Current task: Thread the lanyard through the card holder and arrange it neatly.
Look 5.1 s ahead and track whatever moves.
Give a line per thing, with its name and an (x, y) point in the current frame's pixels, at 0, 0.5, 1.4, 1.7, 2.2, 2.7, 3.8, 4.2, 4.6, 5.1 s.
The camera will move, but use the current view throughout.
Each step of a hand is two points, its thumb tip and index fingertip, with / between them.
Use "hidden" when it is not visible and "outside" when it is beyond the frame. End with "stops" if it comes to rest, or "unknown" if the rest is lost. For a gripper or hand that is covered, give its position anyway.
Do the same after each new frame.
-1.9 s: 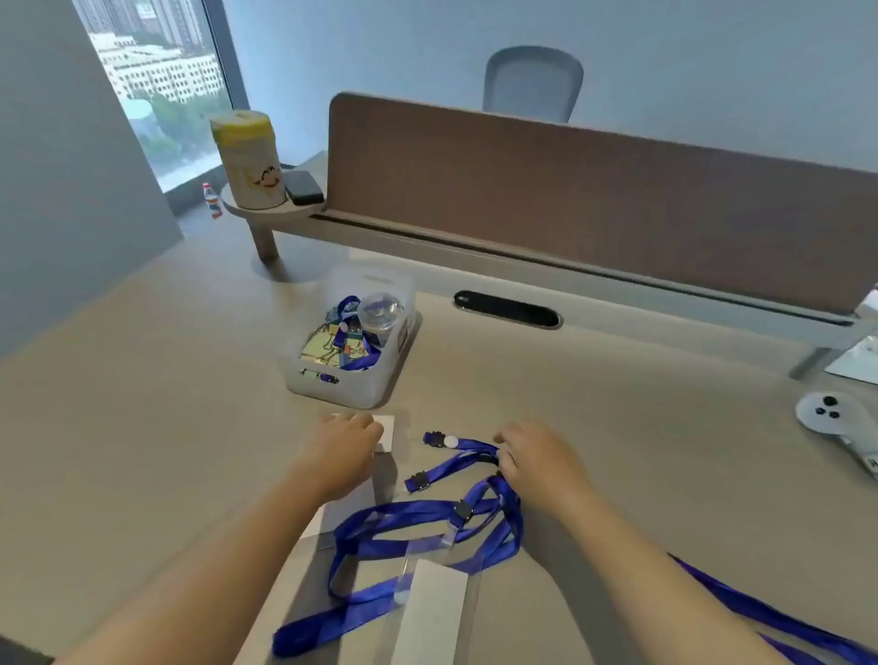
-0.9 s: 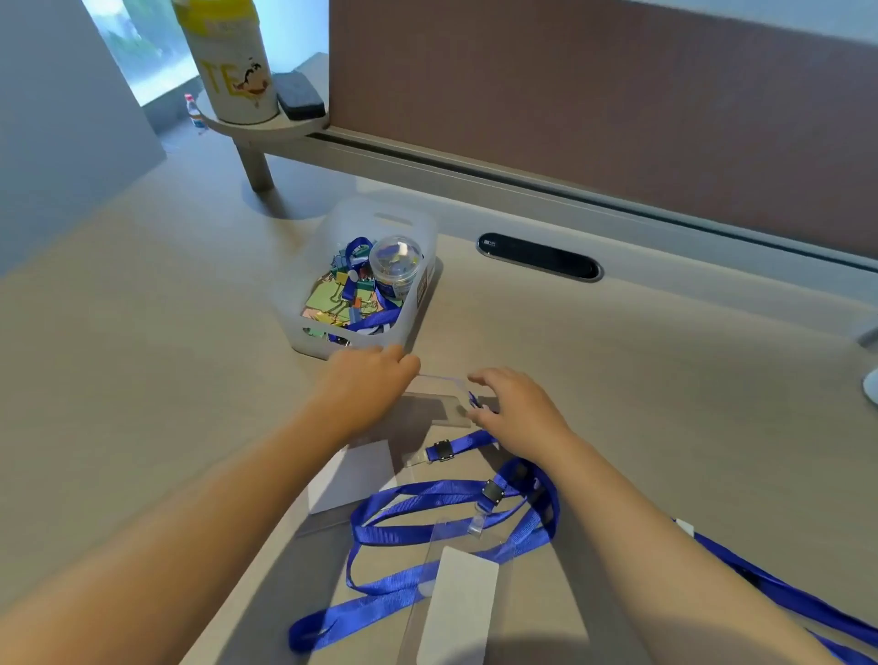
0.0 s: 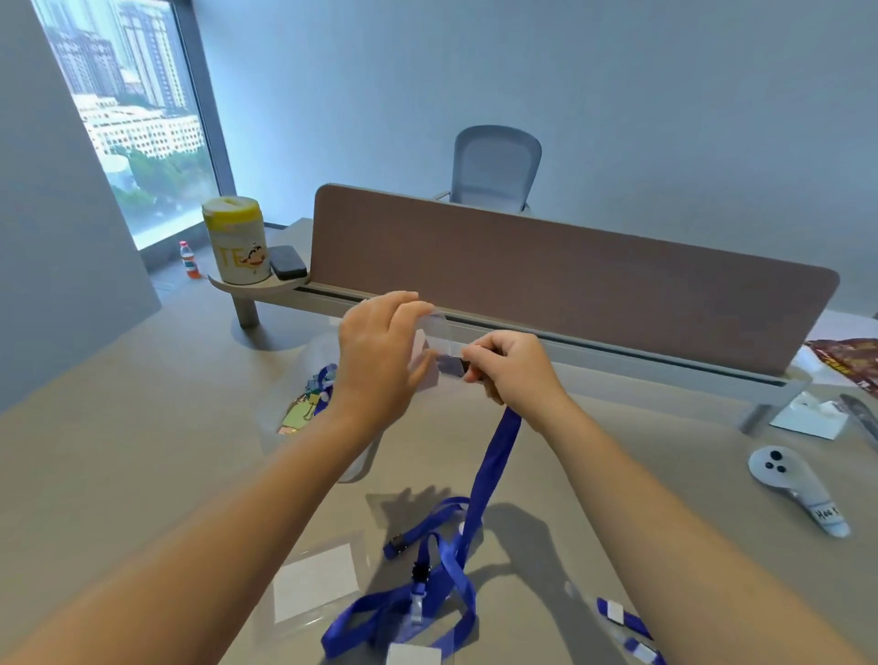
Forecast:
clear card holder with white card: (427, 354) (475, 329) (463, 272) (461, 347) (461, 341) (453, 317) (401, 388) (379, 425) (360, 438) (320, 418)
blue lanyard: (491, 469) (529, 439) (484, 433) (479, 422) (475, 404) (471, 389) (449, 451) (434, 494) (421, 482) (429, 390)
left hand: (436, 349)/(424, 316) (477, 284)/(474, 262) (445, 307)/(436, 300) (465, 267)/(464, 273) (456, 268)/(471, 274) (461, 283)/(468, 259) (389, 378)/(405, 369) (367, 406)/(385, 394) (350, 416)/(366, 408) (310, 392)/(330, 383)
right hand: (464, 341)/(460, 361) (476, 283)/(472, 299) (458, 275)/(456, 294) (468, 273)/(461, 289) (458, 262)/(457, 278) (469, 254)/(460, 255) (479, 409)/(472, 402) (414, 482)/(433, 476) (433, 482)/(433, 461) (422, 382)/(422, 385)

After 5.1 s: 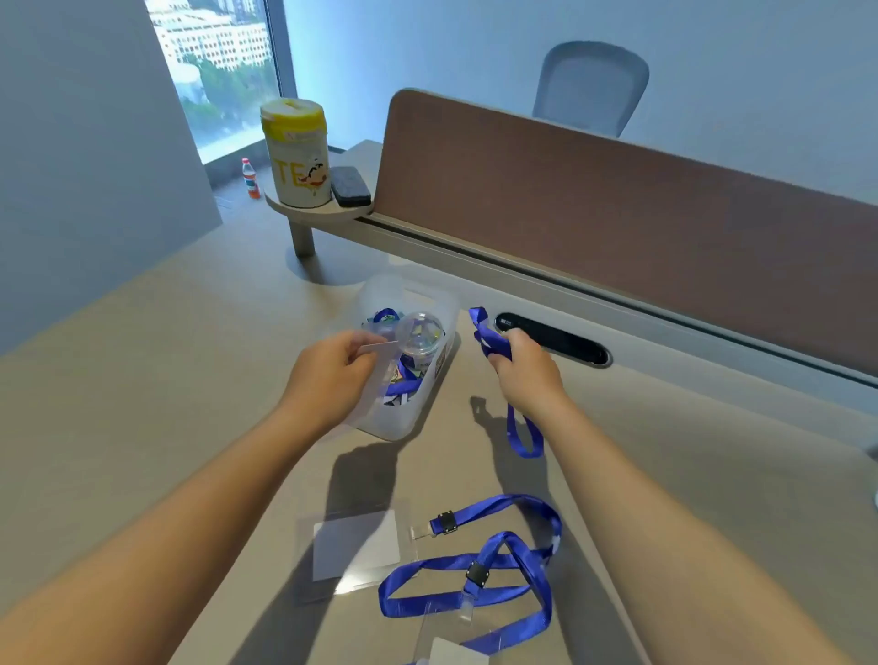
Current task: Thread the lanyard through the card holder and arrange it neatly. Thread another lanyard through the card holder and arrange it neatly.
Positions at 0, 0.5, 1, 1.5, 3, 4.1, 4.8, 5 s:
clear card holder with white card: (375, 377) (279, 316) (350, 302) (622, 490) (538, 552) (494, 525) (477, 515) (450, 554)
blue lanyard: (502, 359) (379, 317) (377, 366) stops
left hand: (366, 346)/(389, 338) (262, 292)/(286, 284) (336, 295)/(355, 295) (619, 494)/(632, 469) (545, 513)/(575, 485) (477, 521)/(511, 473) (463, 525)/(499, 475) (482, 516)/(497, 499)
right hand: (494, 348)/(493, 351) (378, 288)/(381, 282) (438, 358)/(439, 348) (741, 601)/(725, 567) (629, 529)/(596, 541) (524, 526)/(497, 558) (486, 523)/(469, 544) (478, 521)/(461, 546)

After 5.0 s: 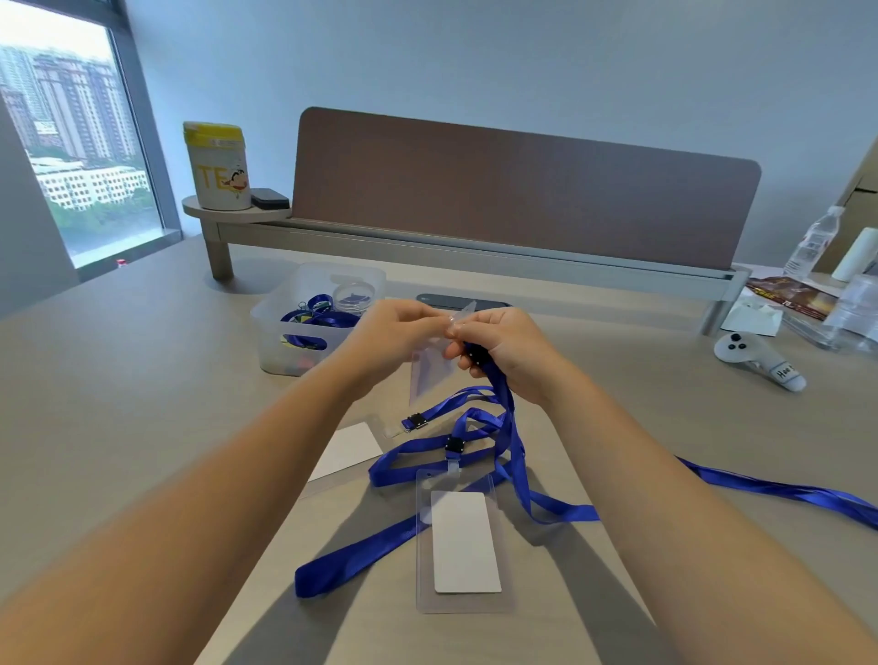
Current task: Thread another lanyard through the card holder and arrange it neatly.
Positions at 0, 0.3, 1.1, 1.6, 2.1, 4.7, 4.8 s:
clear card holder with white card: (431, 365) (440, 372) (440, 382) (453, 388) (452, 317) hidden (444, 326)
blue lanyard: (528, 496) (527, 495) (523, 494) (517, 493) (538, 473) hidden (592, 342)
left hand: (448, 313)/(457, 317) (452, 316)/(454, 328) (447, 322)/(447, 334) (445, 334)/(445, 340) (417, 299)/(424, 349) unknown
right hand: (446, 324)/(438, 338) (447, 328)/(433, 341) (446, 331)/(432, 348) (439, 339)/(428, 360) (474, 297)/(462, 307) unknown

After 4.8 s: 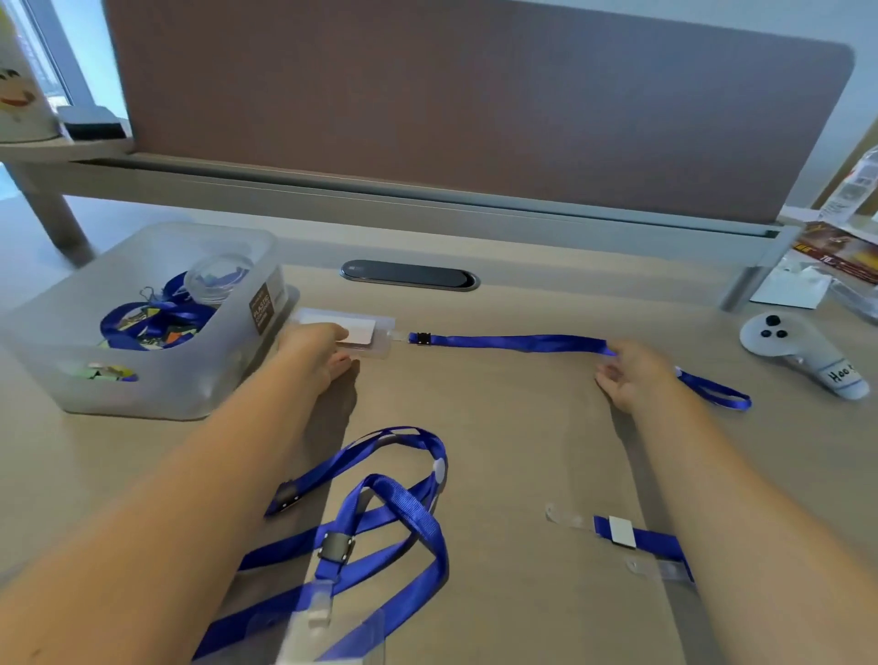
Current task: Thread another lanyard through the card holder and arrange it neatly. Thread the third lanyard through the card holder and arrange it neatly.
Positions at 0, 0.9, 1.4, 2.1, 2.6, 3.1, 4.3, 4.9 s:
blue lanyard: (573, 344) (552, 467) stops
blue lanyard: (405, 439) (394, 418) (318, 507) (395, 486) (390, 486) (403, 470) (383, 490) (346, 489)
left hand: (345, 337)/(332, 332) (185, 610)/(165, 498) (99, 437)/(165, 415) (116, 404)/(115, 345) (209, 489)/(209, 391) (123, 401)/(108, 358) (129, 412)/(163, 380) (74, 362)/(124, 363)
right hand: (605, 347)/(598, 342) (383, 498)/(387, 475) (244, 515)/(228, 418) (205, 430)/(211, 431) (185, 417)/(160, 426) (216, 410)/(235, 414) (160, 417)/(182, 419) (138, 390)/(111, 417)

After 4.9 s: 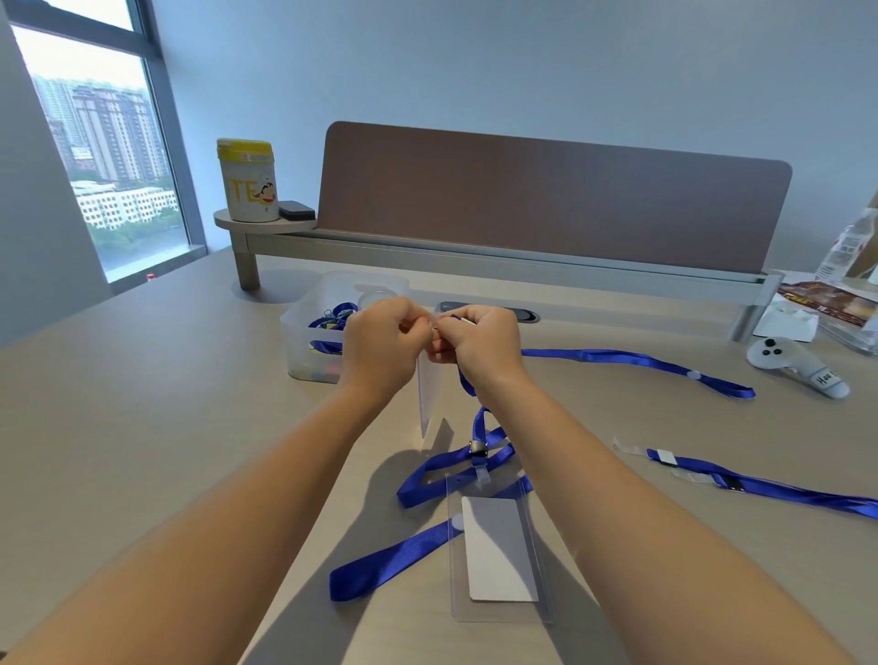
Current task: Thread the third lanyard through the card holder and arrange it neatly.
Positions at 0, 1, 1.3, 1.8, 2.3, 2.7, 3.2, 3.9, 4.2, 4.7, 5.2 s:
clear card holder with white card: (427, 389) (478, 285) (489, 269) (497, 240) (491, 247) (485, 290) (457, 334) (373, 335) (296, 313) (258, 311) (330, 288)
blue lanyard: (483, 422) (563, 402) (573, 383) (566, 359) (610, 377) (542, 353) (503, 372) (474, 317) (399, 253) (323, 303) (342, 311)
left hand: (419, 303)/(422, 312) (461, 295)/(467, 274) (482, 265)/(479, 248) (486, 229)/(481, 219) (482, 248)/(472, 243) (478, 277)/(472, 281) (454, 322)/(449, 317) (367, 307)/(363, 307) (291, 281)/(289, 273) (252, 276)/(252, 269) (317, 276)/(318, 271)
right hand: (436, 320)/(425, 331) (512, 276)/(513, 292) (532, 240)/(525, 248) (515, 219)/(517, 228) (532, 262)/(533, 274) (574, 272)/(555, 253) (504, 394)/(498, 386) (477, 325)/(474, 336) (408, 250)/(409, 250) (358, 315)/(360, 311) (443, 309)/(439, 302)

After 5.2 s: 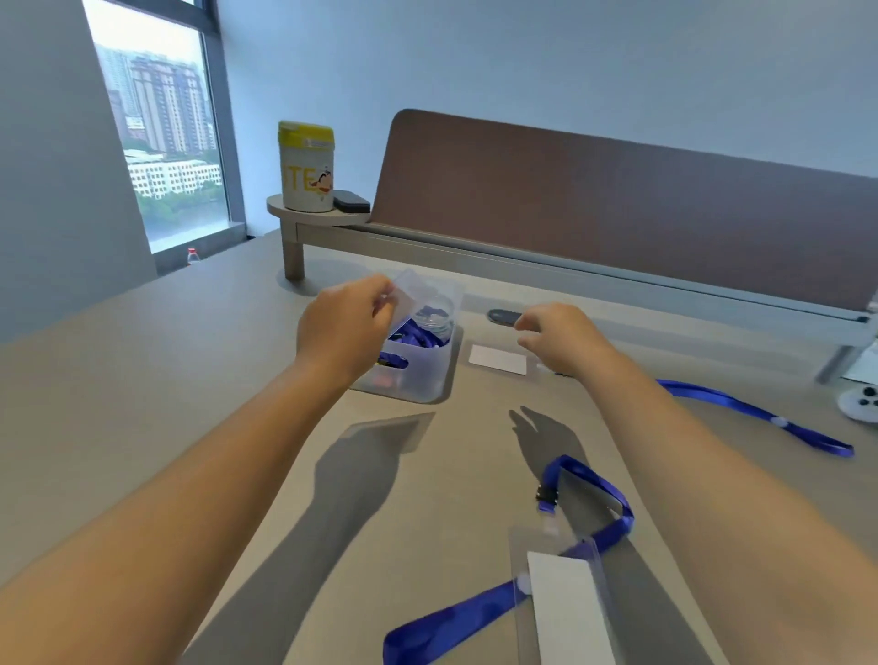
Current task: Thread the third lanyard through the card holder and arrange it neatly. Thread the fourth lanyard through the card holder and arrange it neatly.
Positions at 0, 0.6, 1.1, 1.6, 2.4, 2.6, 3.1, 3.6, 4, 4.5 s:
clear card holder with white card: (403, 302) (653, 431) (665, 429) (684, 355) (642, 386) (657, 360) (666, 347) (659, 345) (612, 384) (620, 387)
blue lanyard: outside outside outside (876, 521) (788, 571) (783, 568) (758, 557) (752, 567) (742, 547) (739, 537)
left hand: (392, 288)/(391, 280) (652, 421)/(662, 399) (660, 413)/(665, 400) (668, 351)/(660, 348) (659, 345)/(653, 324) (653, 344)/(650, 320) (631, 348)/(655, 310) (627, 374)/(654, 328) (642, 344)/(630, 345) (632, 339)/(617, 340)
right hand: (520, 332)/(513, 322) (767, 531)/(748, 518) (773, 511)/(770, 512) (830, 342)/(806, 320) (687, 362)/(702, 390) (683, 361)/(694, 388) (688, 332)/(671, 360) (661, 350)/(658, 372) (636, 352)/(613, 368) (625, 350)/(607, 365)

